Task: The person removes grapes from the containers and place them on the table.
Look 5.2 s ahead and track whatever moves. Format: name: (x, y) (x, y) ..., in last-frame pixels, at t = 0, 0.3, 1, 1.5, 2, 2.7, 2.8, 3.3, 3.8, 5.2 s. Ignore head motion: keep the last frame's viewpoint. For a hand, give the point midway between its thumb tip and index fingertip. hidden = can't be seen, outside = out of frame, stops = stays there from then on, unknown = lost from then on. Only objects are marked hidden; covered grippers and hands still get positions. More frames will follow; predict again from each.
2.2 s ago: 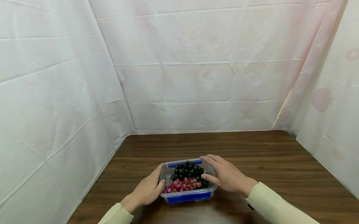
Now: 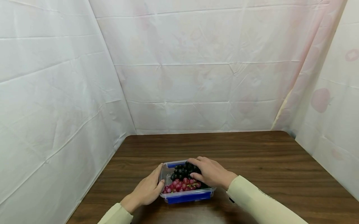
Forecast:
bunch of black grapes: (188, 170) (188, 170) (188, 170) (188, 170) (188, 170) (188, 170) (187, 170) (188, 169) (189, 168) (198, 151)
right hand: (188, 169) (188, 169) (186, 170) (185, 171) (186, 170) (186, 170) (186, 170) (188, 167) (188, 166) (199, 148)

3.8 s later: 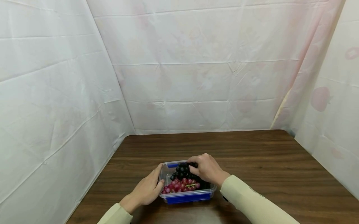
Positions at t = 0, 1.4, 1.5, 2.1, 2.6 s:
bunch of black grapes: (187, 168) (197, 151) (198, 150) (204, 148) (209, 148)
right hand: (187, 166) (198, 148) (199, 147) (206, 145) (212, 145)

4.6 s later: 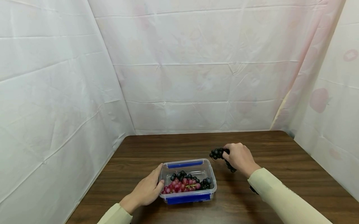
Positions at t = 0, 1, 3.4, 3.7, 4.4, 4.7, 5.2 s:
bunch of black grapes: (222, 154) (220, 162) (224, 173) stops
right hand: (224, 152) (222, 160) (216, 158) (213, 158) (207, 161) (204, 163) (199, 168)

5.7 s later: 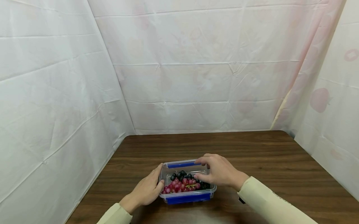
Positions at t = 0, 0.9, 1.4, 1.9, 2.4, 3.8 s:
right hand: (193, 172) (186, 179) (184, 182) (183, 185) (181, 187) (183, 191)

